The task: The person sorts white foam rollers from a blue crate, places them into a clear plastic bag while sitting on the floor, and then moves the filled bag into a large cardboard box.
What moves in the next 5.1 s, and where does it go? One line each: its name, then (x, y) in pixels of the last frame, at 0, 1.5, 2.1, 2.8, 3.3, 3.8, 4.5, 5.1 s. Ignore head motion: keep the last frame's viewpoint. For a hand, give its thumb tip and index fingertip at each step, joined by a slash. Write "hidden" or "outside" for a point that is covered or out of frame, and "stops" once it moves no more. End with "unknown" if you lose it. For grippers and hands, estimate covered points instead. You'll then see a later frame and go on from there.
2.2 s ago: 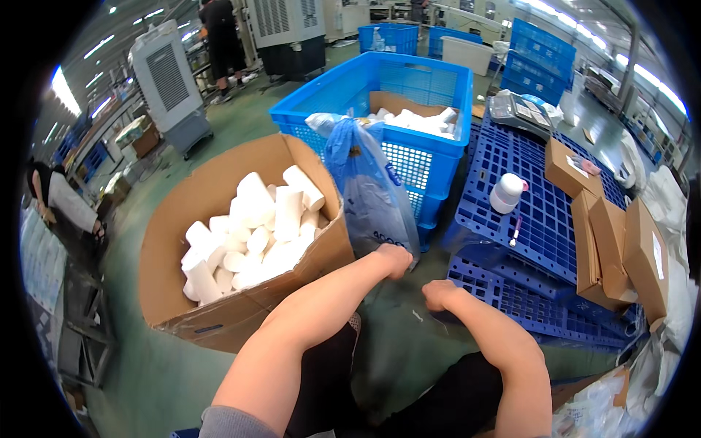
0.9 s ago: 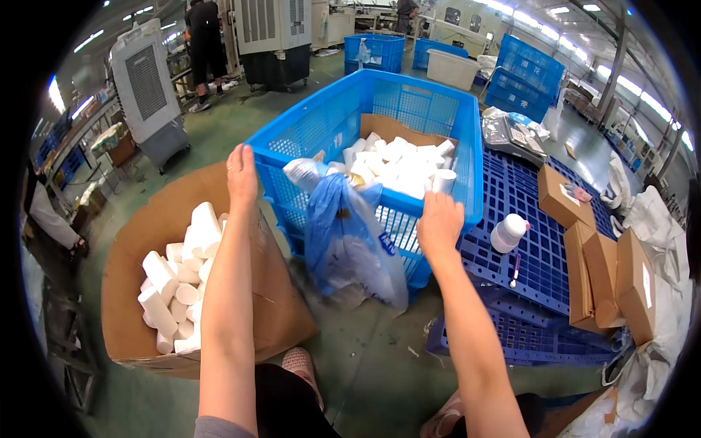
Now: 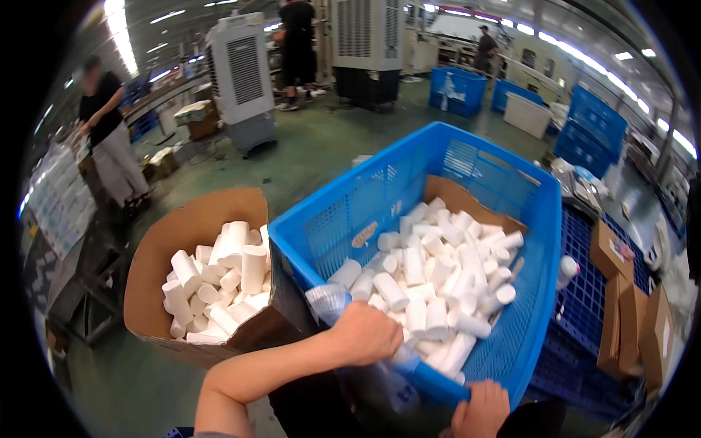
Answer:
white roll: hidden (437, 266) (400, 239) (420, 244) (420, 261) (421, 256) (443, 222) (423, 193)
left hand: (389, 330)/(373, 335) (439, 290)/(440, 267) (413, 241)/(395, 235) (439, 250)/(423, 240) (431, 265)/(415, 252) (433, 254)/(430, 249) (420, 192)/(418, 203) (408, 181)/(399, 172)
right hand: (462, 395)/(469, 380) (445, 261)/(446, 254) (449, 203)/(449, 190) (466, 207)/(460, 202) (442, 228)/(435, 241) (426, 235)/(434, 240) (453, 215)/(455, 201) (470, 229)/(464, 187)

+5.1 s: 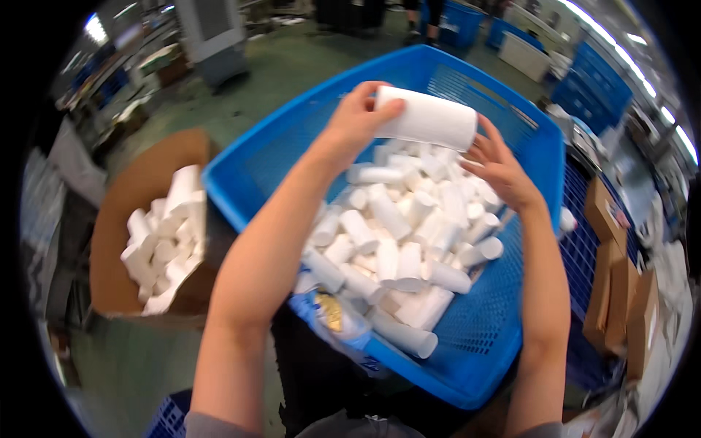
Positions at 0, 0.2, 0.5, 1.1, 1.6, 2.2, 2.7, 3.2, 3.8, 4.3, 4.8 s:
white roll: (426, 118) (349, 70) hidden hidden hidden hidden hidden hidden hidden hidden hidden
white roll: hidden hidden hidden (471, 260) (434, 202) (430, 125) hidden hidden hidden hidden hidden
white roll: hidden hidden hidden hidden hidden hidden hidden (453, 208) (441, 217) (421, 180) (398, 123)
left hand: (407, 102)/(397, 90) (344, 84)/(322, 43) (187, 167)/(182, 142) (418, 145)/(418, 146) (432, 152)/(414, 160) (405, 98)/(415, 116) (140, 159)/(111, 140) (400, 139)/(398, 138) (396, 148)/(395, 144) (418, 157)/(400, 145) (401, 106)/(373, 97)
right hand: (479, 172)/(477, 118) (486, 175)/(484, 145) (474, 171)/(472, 154) (491, 271)/(490, 255) (468, 202)/(438, 200) (499, 140)/(467, 146) (489, 144)/(464, 147) (453, 209)/(466, 214) (450, 217)/(442, 216) (441, 185)/(415, 170) (443, 217)/(469, 198)

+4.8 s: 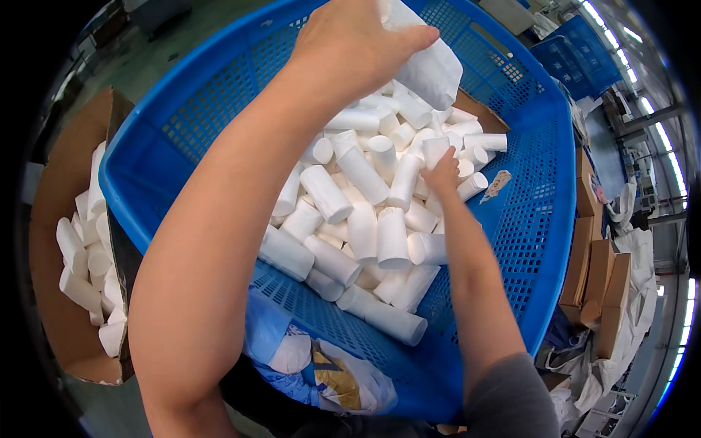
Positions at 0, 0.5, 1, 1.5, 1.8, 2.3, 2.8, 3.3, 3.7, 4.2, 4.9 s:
white roll: (422, 57) (411, 118) (381, 193) (416, 101) hidden hidden hidden hidden hidden hidden hidden
white roll: (436, 153) (455, 110) (451, 126) outside hidden hidden hidden hidden hidden hidden hidden
white roll: hidden hidden hidden hidden (409, 173) (420, 125) (423, 70) hidden hidden hidden hidden
white roll: hidden hidden hidden hidden hidden hidden (395, 160) (384, 150) (371, 118) (360, 157) (360, 157)
left hand: (436, 31)/(378, 10) (419, 65)/(400, 64) (431, 121)/(413, 65) outside unknown
right hand: (427, 168)/(457, 148) (486, 119)/(443, 92) (489, 119)/(413, 93) (403, 152)/(426, 145) (401, 178)/(414, 174) (456, 148)/(403, 107) (420, 105)/(398, 103) (389, 160)/(369, 147) (377, 120)/(356, 110) (430, 272)/(415, 237) (447, 177)/(447, 166)

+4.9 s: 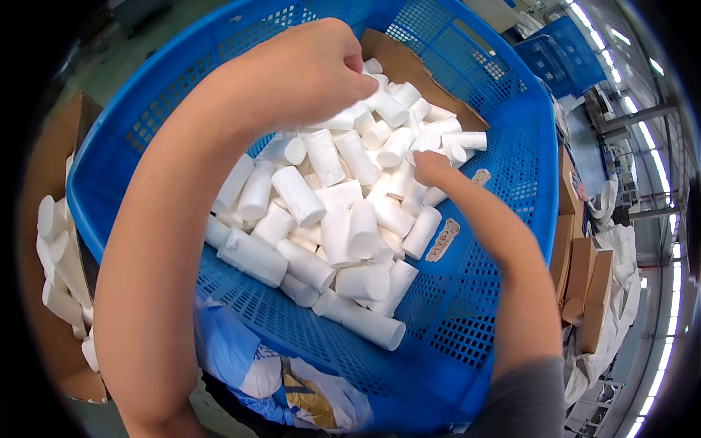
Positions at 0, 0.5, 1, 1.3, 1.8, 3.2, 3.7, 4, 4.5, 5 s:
white roll: hidden hidden (376, 116) (358, 96) (359, 47) (355, 82) (371, 50) (364, 46) (361, 48) (371, 45)
white roll: (357, 158) (357, 158) (357, 158) (357, 158) (347, 153) (362, 115) hidden hidden hidden hidden
white roll: (298, 196) (298, 196) (298, 196) (298, 196) (298, 196) (298, 196) (290, 191) (307, 160) hidden hidden
white roll: hidden hidden (255, 189) (255, 189) (255, 189) (255, 189) (255, 189) (255, 189) (255, 191) (287, 176)
left hand: (365, 85)/(341, 83) (376, 87)/(352, 88) (336, 72)/(319, 73) (367, 113)/(336, 95) (382, 27)/(341, 36) (374, 67)/(334, 76) (372, 4)/(359, 33) outside/(358, 35) outside/(357, 19) outside/(338, 26)
right hand: (418, 174)/(418, 163) (386, 153)/(381, 137) (413, 104)/(391, 93) (410, 80)/(371, 68) (351, 169)/(359, 153) (381, 129)/(381, 83) (292, 228)/(283, 189) (329, 167)/(316, 148) (253, 190)/(280, 165) (286, 194)/(286, 166)

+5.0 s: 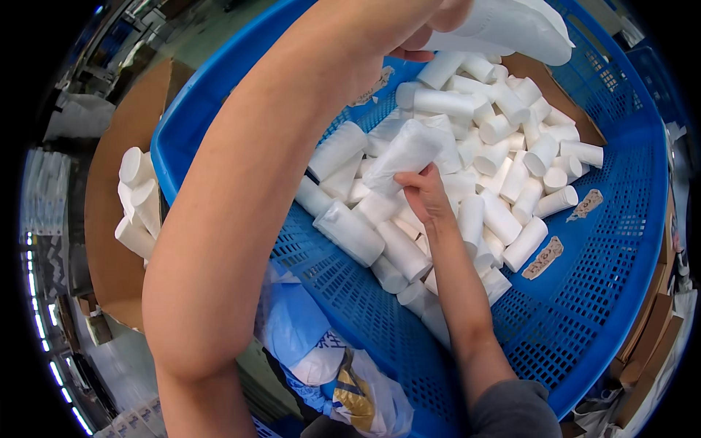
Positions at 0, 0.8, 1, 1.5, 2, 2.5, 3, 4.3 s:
white roll: (504, 27) (492, 9) outside outside outside (439, 27) (470, 10) outside
white roll: (402, 158) (369, 173) stops
white roll: hidden (445, 134) (473, 128) hidden hidden hidden hidden hidden
white roll: hidden hidden hidden hidden hidden hidden (525, 196) (604, 109)
right hand: (398, 177)/(402, 147) (468, 140)/(440, 119) (490, 131)/(468, 114) unknown

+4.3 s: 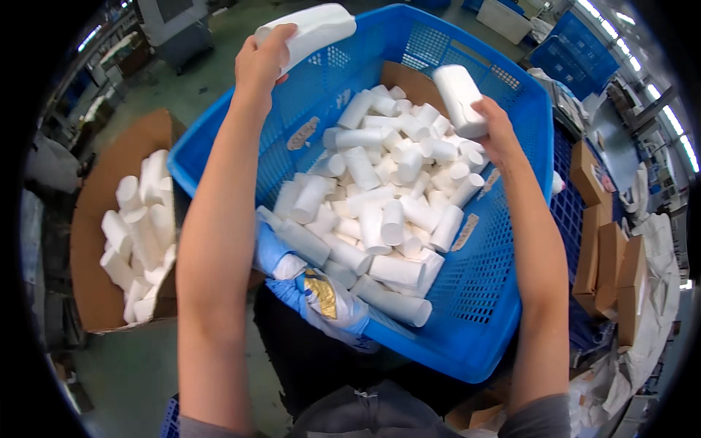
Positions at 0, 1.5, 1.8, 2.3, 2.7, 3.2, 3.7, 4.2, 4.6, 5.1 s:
white roll: (307, 35) (94, 212) hidden hidden hidden hidden hidden hidden hidden hidden
white roll: hidden hidden hidden hidden hidden hidden hidden (405, 87) (427, 73) (428, 49)
white roll: hidden hidden hidden hidden hidden hidden hidden (458, 90) (507, 84) (507, 82)
left hand: (290, 28)/(277, 38) (77, 210)/(60, 203) (403, 73)/(405, 50) (434, 98)/(415, 99) (440, 101)/(426, 103) (439, 108)/(434, 104) (431, 110)/(417, 116) (386, 55)/(370, 64) (421, 71)/(407, 69) (391, 73)/(418, 42)
right hand: (475, 103)/(467, 96) (444, 120)/(417, 108) (456, 135)/(451, 128) (473, 162)/(468, 153) (467, 193)/(454, 161) (458, 191)/(443, 184) (453, 183)/(444, 178) (470, 87)/(456, 50) (529, 84)/(502, 69) (519, 89)/(518, 70)

